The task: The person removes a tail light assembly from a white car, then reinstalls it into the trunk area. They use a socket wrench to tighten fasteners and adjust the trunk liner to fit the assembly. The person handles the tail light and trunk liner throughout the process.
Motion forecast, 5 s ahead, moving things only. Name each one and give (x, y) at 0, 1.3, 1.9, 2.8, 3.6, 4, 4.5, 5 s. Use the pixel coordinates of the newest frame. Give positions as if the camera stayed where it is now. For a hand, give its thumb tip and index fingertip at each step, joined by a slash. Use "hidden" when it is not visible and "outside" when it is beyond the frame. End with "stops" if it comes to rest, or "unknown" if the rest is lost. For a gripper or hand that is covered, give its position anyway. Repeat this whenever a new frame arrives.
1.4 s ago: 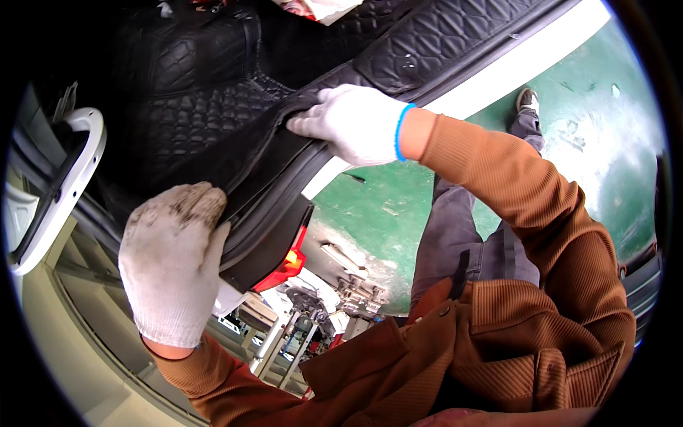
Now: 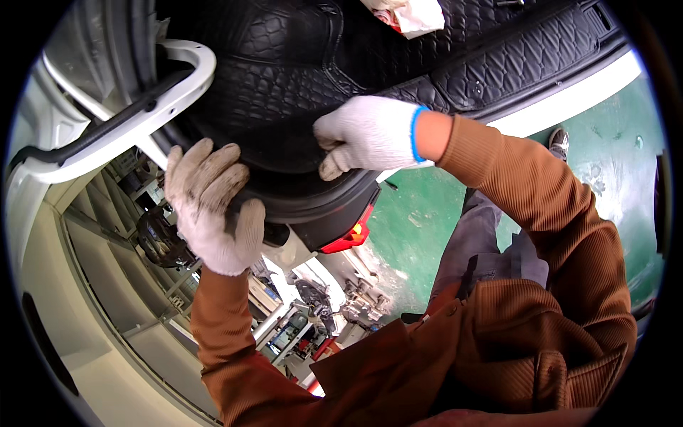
black quilted trunk liner: (280, 115) (301, 117) (285, 142) (285, 142) (285, 142) (285, 142) (267, 103) (281, 107)
left hand: (238, 202)/(241, 170) (225, 175)/(220, 155) (233, 173)/(231, 153) (265, 197)/(259, 186) (209, 177)/(203, 160) (229, 178)/(214, 140) (222, 183)/(227, 146) (214, 191)/(225, 154)
right hand: (327, 175)/(338, 150) (387, 168)/(379, 139) (281, 238)/(265, 203) (382, 172)/(371, 145) (252, 195)/(237, 157) (256, 205)/(243, 134) (296, 124)/(295, 117) (349, 190)/(341, 158)

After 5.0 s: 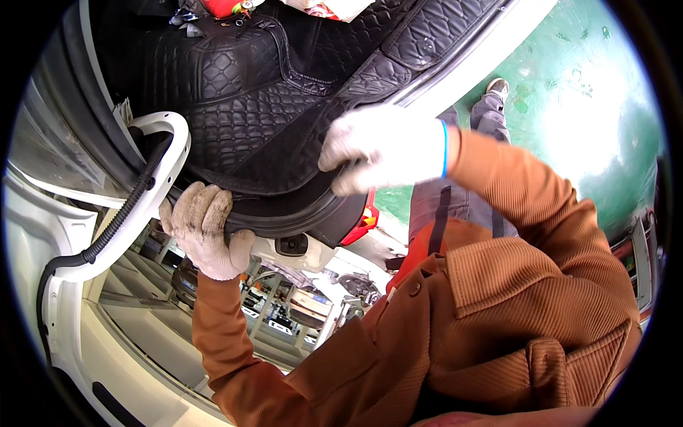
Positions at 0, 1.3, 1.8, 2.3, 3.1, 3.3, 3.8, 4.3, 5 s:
black quilted trunk liner: (254, 139) (254, 139) (260, 136) (259, 133) (263, 127) (257, 128) (248, 143) (257, 132) (257, 132)
left hand: (230, 228)/(227, 194) (238, 221)/(221, 195) (230, 227)/(221, 195) (223, 229)/(220, 194) (224, 232)/(212, 191) (228, 234)/(215, 199) (224, 219)/(204, 187) (216, 206)/(204, 181) (211, 215)/(199, 178)
right hand: (342, 184)/(326, 160) (319, 205)/(307, 185) (360, 156)/(351, 136) (369, 116)/(364, 115) (313, 108)/(324, 117) (315, 111)/(326, 120) (307, 158)/(296, 146) (247, 201)/(259, 185) outside

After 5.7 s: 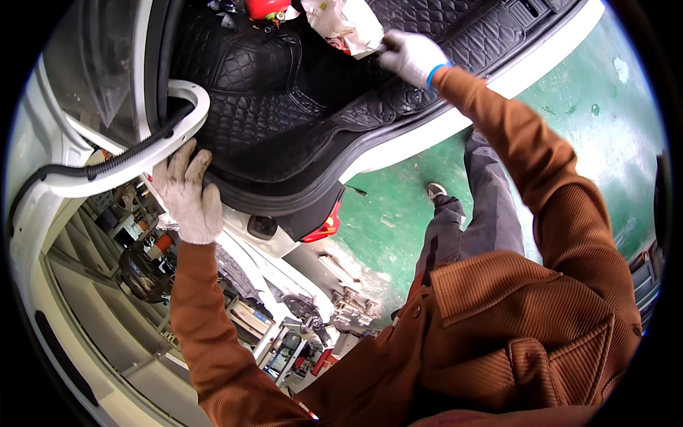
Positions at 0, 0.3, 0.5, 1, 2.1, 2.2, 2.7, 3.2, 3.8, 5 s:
metal socket wrench: (382, 48) (314, 132) (351, 113) (532, 210) (521, 268) (535, 259) (526, 103) outside outside outside
left hand: (201, 186)/(206, 152) (198, 177)/(198, 154) (258, 142)/(247, 130) (347, 136)/(335, 131) (519, 254)/(522, 216) (524, 242)/(522, 209) (496, 102)/(493, 104) outside unknown
right hand: (381, 58)/(383, 47) (308, 136)/(313, 123) (343, 122)/(347, 107) (523, 211)/(525, 205) (517, 254)/(515, 228) (528, 246)/(521, 221) (623, 164)/(615, 158) (639, 143)/(632, 143) unknown

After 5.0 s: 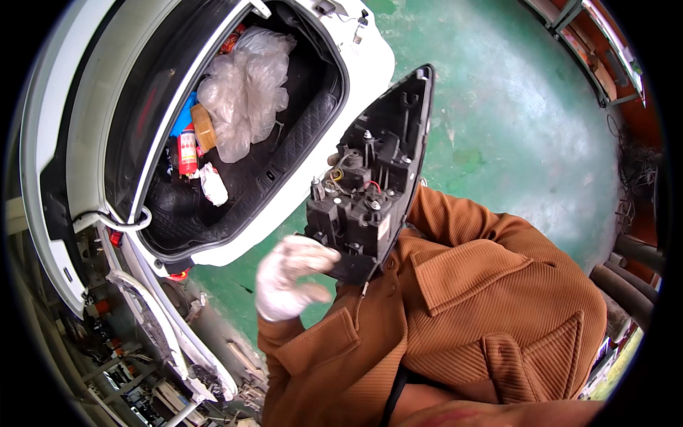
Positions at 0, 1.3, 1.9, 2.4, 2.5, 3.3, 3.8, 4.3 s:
tail light assembly with black housing: (374, 176) (461, 248) (488, 245) (485, 242) (484, 241) (474, 237) (472, 233) (468, 233)
left hand: (326, 291)/(320, 258) (396, 252)/(401, 237) (410, 252)/(440, 239) (415, 240)/(438, 233) (422, 240)/(437, 238) (403, 232)/(426, 227) (416, 240)/(428, 223) (429, 235)/(423, 218)
right hand: (369, 150)/(333, 164) (452, 199)/(414, 199) (473, 204)/(440, 202) (471, 205)/(439, 201) (471, 205)/(439, 201) (458, 204)/(429, 199) (455, 202)/(427, 195) (450, 199)/(424, 191)

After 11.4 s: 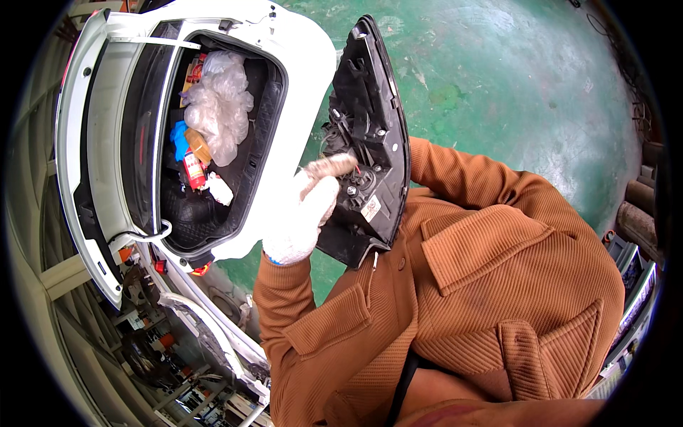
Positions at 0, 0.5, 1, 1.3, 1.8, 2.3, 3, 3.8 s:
tail light assembly with black housing: hidden hidden (365, 140) (362, 128) (355, 124) (346, 121) (355, 122) (344, 81)
left hand: (325, 175)/(346, 174) (347, 192)/(346, 180) (349, 183)/(350, 176) (351, 165)/(346, 161) (297, 123)/(298, 124) (255, 110)/(254, 117) (255, 123)/(264, 126) (290, 123)/(294, 109)

